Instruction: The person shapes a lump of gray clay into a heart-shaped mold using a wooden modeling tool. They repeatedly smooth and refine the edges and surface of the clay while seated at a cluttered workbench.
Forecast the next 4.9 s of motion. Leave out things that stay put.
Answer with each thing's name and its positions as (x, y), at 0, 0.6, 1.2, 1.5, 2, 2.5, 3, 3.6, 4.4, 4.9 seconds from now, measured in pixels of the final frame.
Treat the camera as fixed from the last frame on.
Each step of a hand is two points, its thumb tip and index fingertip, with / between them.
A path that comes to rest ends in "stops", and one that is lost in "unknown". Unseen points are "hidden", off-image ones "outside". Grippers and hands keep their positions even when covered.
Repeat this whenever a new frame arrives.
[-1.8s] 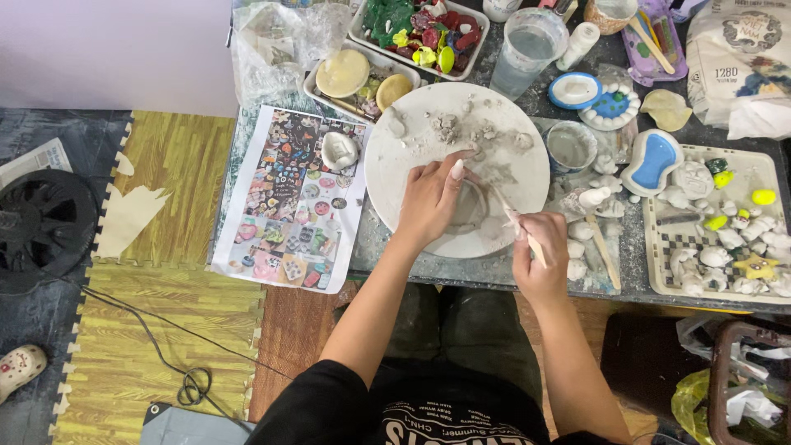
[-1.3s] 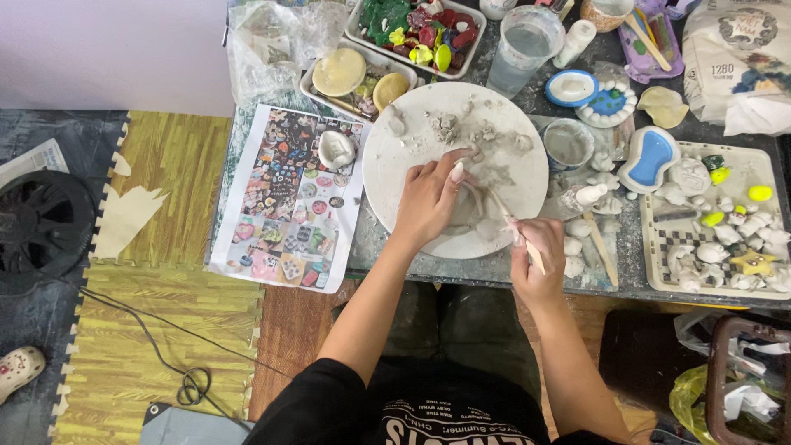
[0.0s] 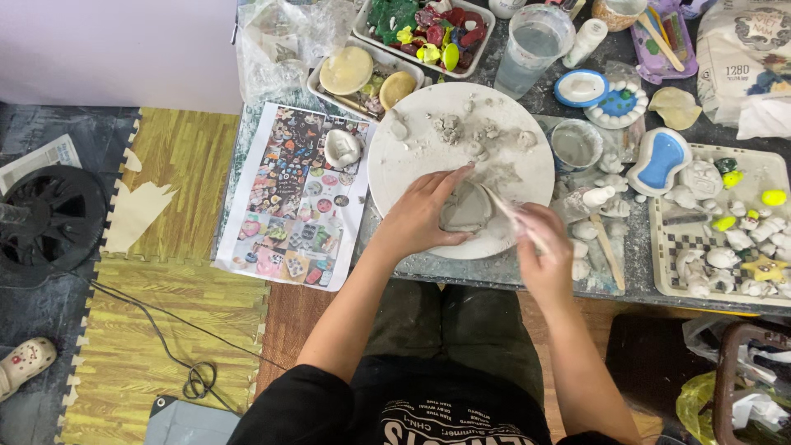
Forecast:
wooden modeling tool: (514, 219) (513, 250) (516, 238) (517, 239) (516, 239) (508, 242) (508, 239) (504, 246) (494, 249) (498, 252)
left hand: (468, 240)/(469, 163) (448, 249)/(468, 169) (448, 241)/(467, 165) (444, 242)/(465, 164) (443, 239)/(466, 162) (445, 248)/(467, 162) (450, 237)/(464, 158) (447, 241)/(468, 165) (437, 246)/(466, 165) (453, 238)/(470, 167)
right hand: (514, 227)/(510, 214) (509, 257)/(506, 250) (508, 243)/(511, 239) (510, 246)/(513, 241) (508, 244)/(513, 243) (496, 245)/(505, 241) (499, 240)/(506, 238) (490, 244)/(497, 239) (481, 248)/(488, 245) (484, 248)/(495, 246)

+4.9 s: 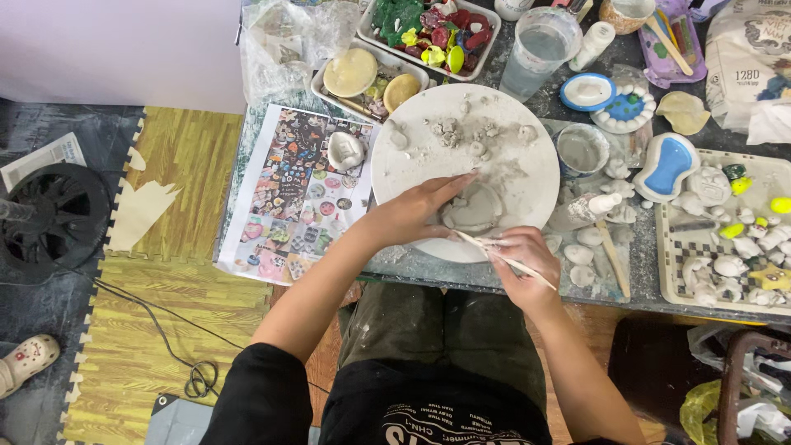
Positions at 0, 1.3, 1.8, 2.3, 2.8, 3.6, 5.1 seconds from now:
wooden modeling tool: (503, 257) (560, 233) (528, 187) (516, 177) (458, 191) (498, 178) (510, 165)
heart-shaped gray clay dish: (472, 208) (474, 209) (449, 211) (442, 207) (436, 206) stops
left hand: (457, 242)/(475, 172) (444, 242)/(439, 185) (422, 219)/(414, 189) (409, 196)/(418, 186) (403, 198)/(409, 178) (408, 198)/(413, 183) (404, 198)/(395, 175)
right hand: (489, 253)/(499, 251) (551, 224)/(552, 226) (533, 187)/(525, 181) (512, 173)/(514, 167) (448, 194)/(449, 188) (493, 173)/(491, 177) (499, 160)/(492, 160)

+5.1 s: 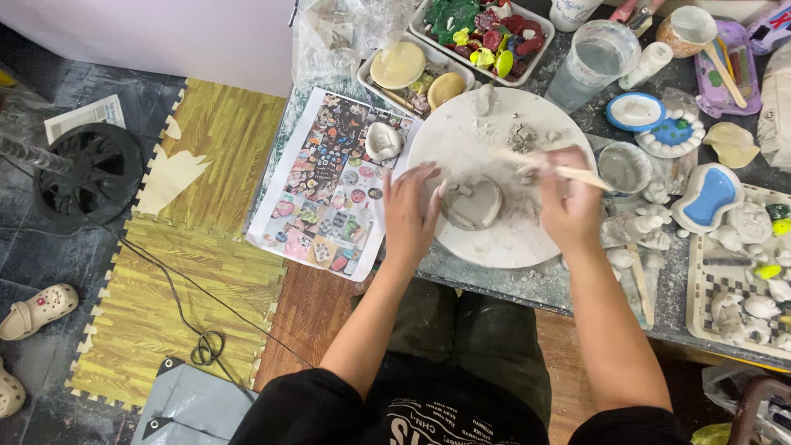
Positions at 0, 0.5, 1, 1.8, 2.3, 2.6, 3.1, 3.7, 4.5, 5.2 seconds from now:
wooden modeling tool: (554, 169) (520, 178) (541, 185) (479, 155) (512, 157) (555, 180) (509, 217) stops
clay-smeared spray bottle: (634, 226) (634, 226) (634, 226) (634, 226) (634, 226) (634, 226) (634, 226) (608, 208) (609, 155) (610, 98)
left hand: (438, 193)/(432, 169) (448, 218)/(439, 187) (441, 197)/(439, 170) (479, 225)/(441, 177) (484, 231)/(439, 172) (483, 228)/(442, 165) (499, 194)/(450, 142) (490, 212)/(438, 145) (490, 210)/(429, 144) (486, 212)/(429, 148)
right hand: (541, 164)/(533, 163) (519, 181)/(505, 167) (538, 185)/(535, 167) (471, 163)/(472, 161) (500, 157)/(503, 152) (549, 186)/(555, 176) (626, 247)/(692, 247) (575, 226)/(633, 169) (486, 195)/(457, 154) (581, 109)/(628, 71)

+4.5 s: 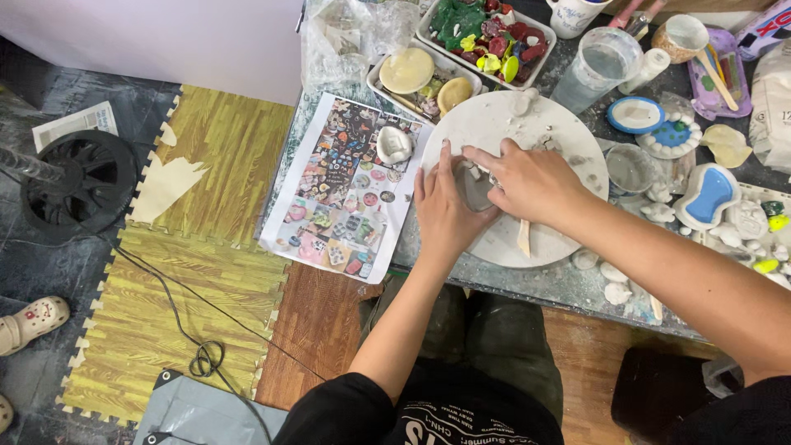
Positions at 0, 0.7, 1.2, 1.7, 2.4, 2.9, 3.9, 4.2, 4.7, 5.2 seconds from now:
wooden modeling tool: (524, 227) (524, 227) (524, 227) (530, 200) (564, 171) (499, 169) (509, 188) (541, 201) (513, 215) (519, 217)
heart-shaped gray clay dish: (476, 187) (477, 190) (477, 189) (478, 190) (479, 186) (475, 184) (478, 190) (487, 203) stops
clay-smeared spray bottle: (630, 154) (634, 96) (613, 93) stops
left hand: (500, 208)/(442, 142) (496, 210)/(443, 147) (497, 208)/(444, 147) (500, 209)/(447, 147) (499, 212)/(460, 136) (497, 212)/(456, 137) (499, 212)/(454, 135) (503, 232)/(455, 154) (507, 223)/(448, 155) (508, 226)/(445, 160)
right hand: (497, 194)/(468, 153) (587, 111)/(634, 74) (587, 139)/(601, 133) (517, 219)/(538, 186) (542, 167)/(535, 164) (492, 177)/(491, 170) (498, 180)/(509, 191) (530, 195)/(536, 203) (505, 212)/(511, 218) (508, 212)/(515, 218)

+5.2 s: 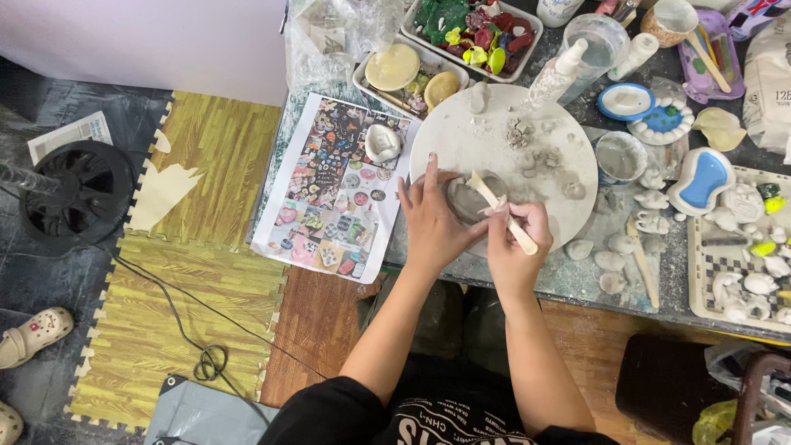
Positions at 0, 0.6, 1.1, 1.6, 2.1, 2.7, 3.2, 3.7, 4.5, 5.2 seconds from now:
wooden modeling tool: (502, 213) (501, 212) (517, 209) (493, 208) (528, 187) (501, 177) (535, 171) (564, 215) (500, 242) (503, 237)
heart-shaped gray clay dish: (476, 198) (475, 199) (476, 200) (477, 197) (478, 199) (473, 196) (475, 197) (503, 206) stops
left hand: (497, 222)/(429, 158) (496, 222)/(434, 160) (495, 225)/(439, 159) (492, 222)/(433, 160) (494, 224)/(435, 160) (444, 190)/(432, 151) (447, 180)/(450, 156) (495, 232)/(475, 188) (487, 232)/(471, 180) (490, 231)/(446, 173)
right hand: (495, 207)/(503, 214) (499, 208)/(506, 209) (515, 204)/(520, 207) (493, 210)/(498, 210) (515, 193)/(520, 180) (495, 182)/(492, 173) (533, 170)/(530, 161) (556, 219)/(560, 205) (498, 258)/(499, 245) (499, 246)/(500, 234)

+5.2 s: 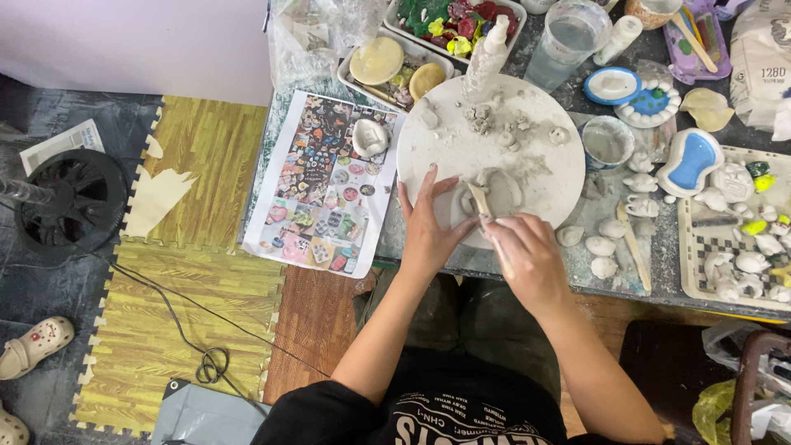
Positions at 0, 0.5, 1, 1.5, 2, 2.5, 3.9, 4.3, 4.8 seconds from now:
wooden modeling tool: (491, 229) (496, 228) (482, 234) (540, 215) (609, 185) (588, 155) (531, 155) (528, 170) (526, 193)
heart-shaped gray clay dish: (492, 195) (493, 196) (493, 196) (490, 195) (490, 197) (479, 196) (465, 191) stops
left hand: (480, 223)/(432, 166) (479, 224)/(432, 167) (476, 224)/(433, 165) (479, 222)/(433, 167) (479, 224)/(449, 169) (461, 217)/(439, 156) (444, 196)/(437, 164) (452, 165)/(457, 140) (461, 176)/(457, 136)
right hand: (488, 237)/(489, 225) (488, 237)/(488, 223) (481, 240)/(484, 232) (534, 222)/(539, 215) (593, 192)/(601, 162) (578, 159)/(575, 159) (521, 159)/(517, 152) (516, 170)/(513, 166) (510, 184)/(508, 184)

